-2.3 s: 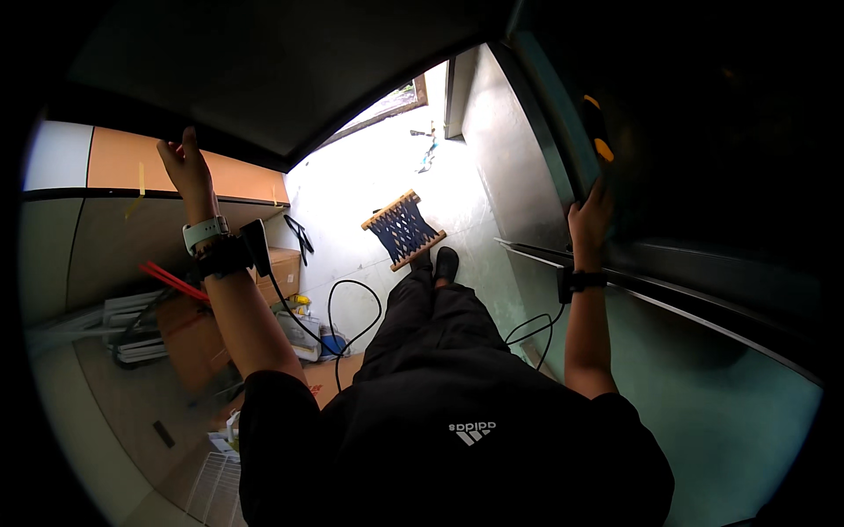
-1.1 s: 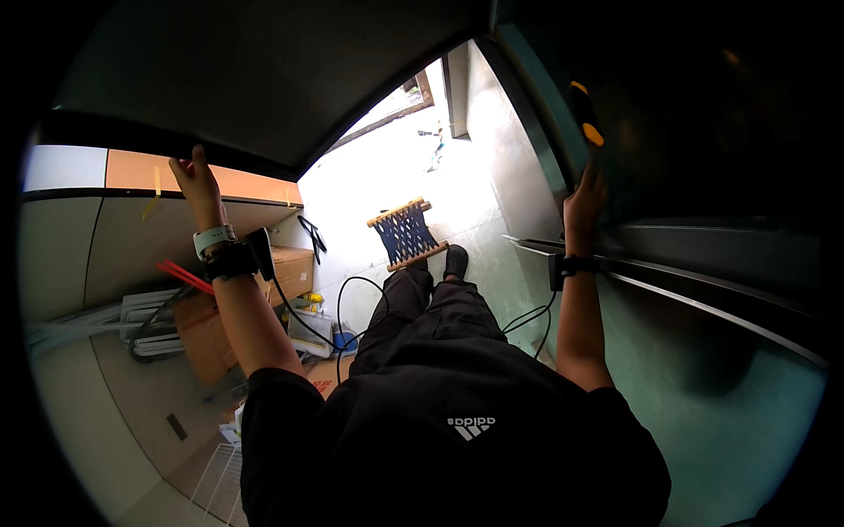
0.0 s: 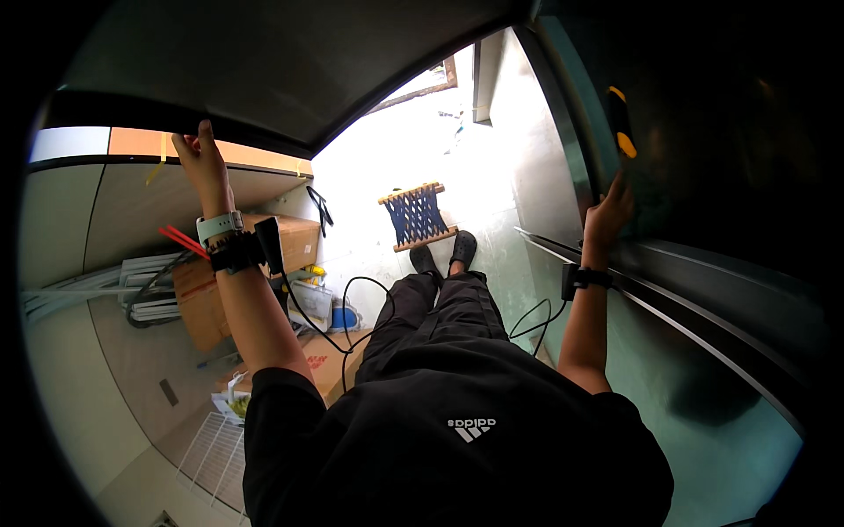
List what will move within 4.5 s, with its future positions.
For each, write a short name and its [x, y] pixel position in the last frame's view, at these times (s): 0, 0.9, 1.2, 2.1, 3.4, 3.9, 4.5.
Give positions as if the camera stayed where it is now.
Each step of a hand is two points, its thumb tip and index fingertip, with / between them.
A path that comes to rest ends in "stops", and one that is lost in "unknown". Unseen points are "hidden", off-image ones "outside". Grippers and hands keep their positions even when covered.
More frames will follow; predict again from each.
stainless steel refrigerator door: [283, 50] [280, 56] [278, 56] [285, 40] [291, 35] [294, 17] [288, 13]
left hand: [205, 117]/[198, 139] [206, 116]/[198, 137] [205, 114]/[198, 133] [205, 117]/[199, 138] [205, 110]/[200, 130] [209, 114]/[205, 112] [233, 133]/[228, 130]
right hand: [606, 197]/[621, 171] [609, 199]/[622, 173] [609, 199]/[623, 174] [611, 210]/[627, 185] [606, 214]/[625, 192] [606, 233]/[628, 211] [600, 246]/[622, 227]

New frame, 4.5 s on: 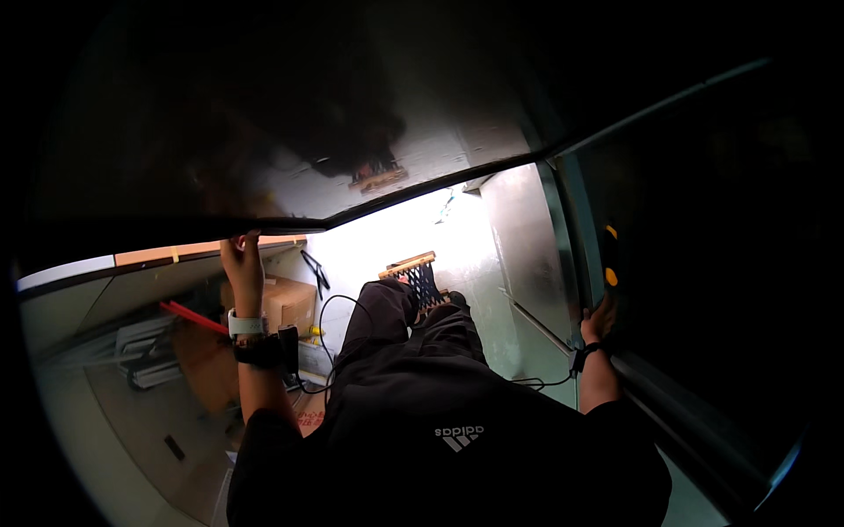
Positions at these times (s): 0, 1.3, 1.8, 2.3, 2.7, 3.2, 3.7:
left hand: [253, 231]/[246, 226] [259, 238]/[254, 233] [256, 240]/[250, 231] [254, 248]/[248, 239] [253, 239]/[247, 236] [253, 232]/[247, 226] [259, 233]/[253, 234]

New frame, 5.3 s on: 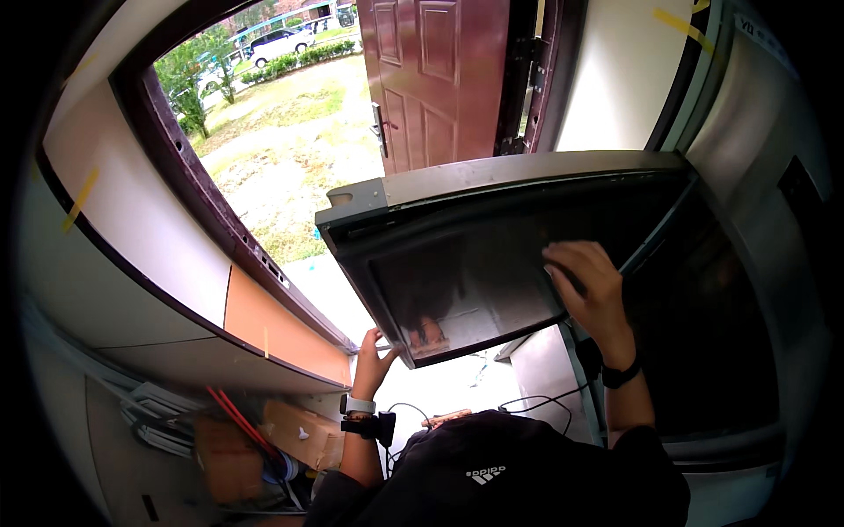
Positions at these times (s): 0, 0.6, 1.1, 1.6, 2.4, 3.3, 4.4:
stainless steel refrigerator door: [488, 257] [477, 247] [478, 249] [472, 243] [477, 233] [464, 242] [453, 244]
black rubber door gasket: [485, 227] [450, 211] [458, 219] [461, 224] [459, 214] [440, 218] [438, 217]
left hand: [401, 349]/[383, 329] [373, 268]/[327, 236] [366, 258]/[350, 243] [365, 262]/[357, 256] [358, 258]/[353, 253] [370, 261]/[370, 254] [374, 243]/[322, 209]
right hand: [553, 269]/[552, 250] [505, 219]/[503, 195] [506, 216]/[508, 210] [505, 220]/[505, 215] [505, 214]/[501, 200] [483, 222]/[481, 203] [464, 201]/[466, 163]

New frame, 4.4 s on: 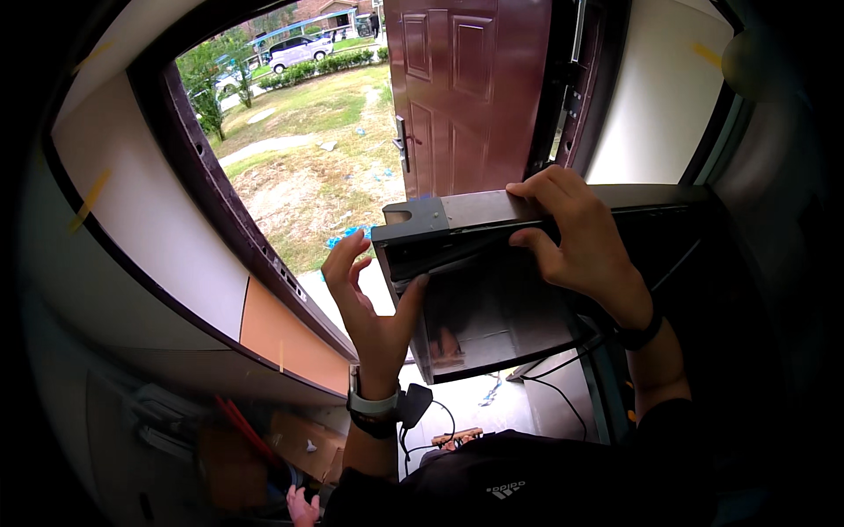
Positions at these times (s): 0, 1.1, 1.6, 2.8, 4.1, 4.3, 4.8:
stainless steel refrigerator door: [508, 281] [502, 295] [529, 315] [588, 397] [532, 346] [527, 338] [534, 335]
black rubber door gasket: [485, 248] [480, 249] [504, 283] [566, 409] [515, 336] [511, 325] [520, 335]
left hand: [422, 274]/[368, 236] [428, 272]/[383, 195] [423, 307]/[386, 258] [513, 431]/[444, 426] [444, 364]/[391, 332] [443, 351]/[388, 322] [465, 372]/[418, 370]
right hand: [518, 235]/[524, 197] [517, 231]/[525, 193] [525, 263]/[540, 222] [604, 374]/[601, 306] [559, 300]/[561, 248] [552, 292]/[556, 242] [561, 301]/[561, 248]

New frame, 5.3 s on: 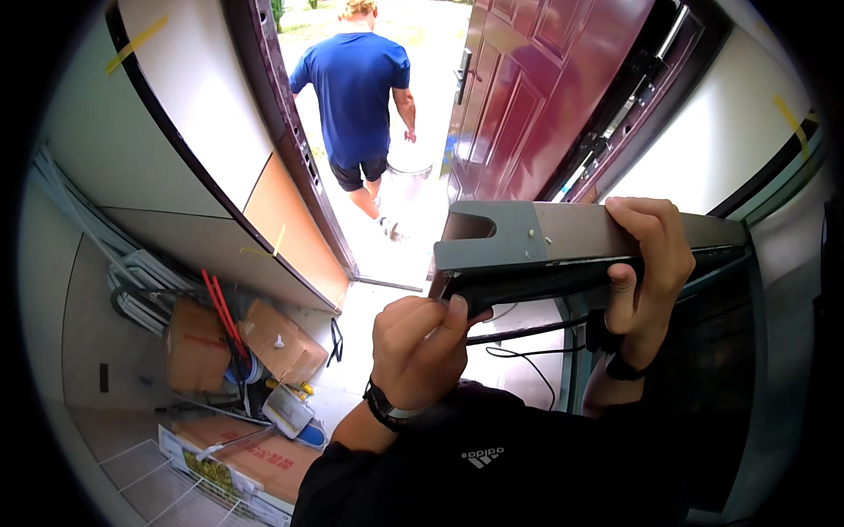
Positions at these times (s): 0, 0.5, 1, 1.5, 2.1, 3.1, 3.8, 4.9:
stainless steel refrigerator door: [561, 277] [555, 286] [555, 280] [565, 261] [575, 260] [547, 195] [556, 191] [558, 189]
black rubber door gasket: [554, 282] [553, 295] [556, 288] [546, 260] [542, 265] [521, 176] [512, 164] [517, 169]
left hand: [465, 295]/[464, 301] [482, 329]/[496, 328] [465, 313]/[479, 310] [438, 270]/[446, 268] [454, 290]/[449, 272] [443, 186]/[452, 179] [456, 173]/[459, 109] [453, 185]/[448, 104]
right hand: [613, 262]/[617, 204] [624, 275]/[625, 211] [617, 264]/[621, 203] [588, 241]/[607, 193] [556, 262]/[605, 194] [522, 191]/[552, 106] [482, 162]/[518, 106] [499, 181]/[519, 128]

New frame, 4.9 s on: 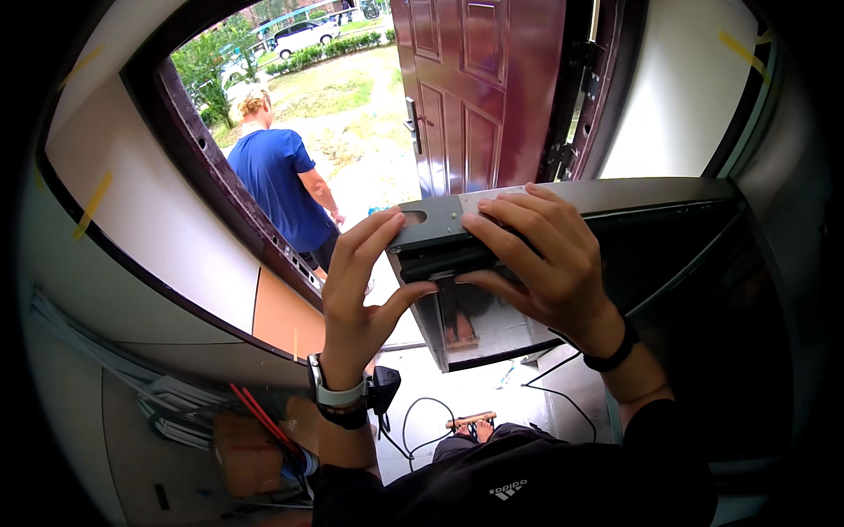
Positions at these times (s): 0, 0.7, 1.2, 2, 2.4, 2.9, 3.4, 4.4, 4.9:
stainless steel refrigerator door: [534, 263] [531, 263] [525, 258] [526, 267] [522, 271] [521, 265] [518, 256] [530, 261] [531, 251]
black rubber door gasket: [488, 258] [485, 259] [480, 251] [491, 264] [481, 268] [480, 266] [480, 259] [484, 244] [482, 237]
left hand: [432, 289]/[398, 218] [422, 287]/[388, 218] [423, 264]/[393, 225] [418, 302]/[422, 289] [428, 301]/[427, 286] [439, 292]/[427, 282] [443, 280]/[422, 274] [435, 270]/[425, 254] [416, 257]/[398, 252]
right hand: [474, 275]/[476, 221] [445, 277]/[453, 224] [439, 249]/[453, 217] [454, 291]/[448, 263] [476, 297]/[457, 286] [493, 278]/[478, 262] [487, 273]/[479, 265] [486, 253]/[485, 242] [487, 251]/[493, 237]

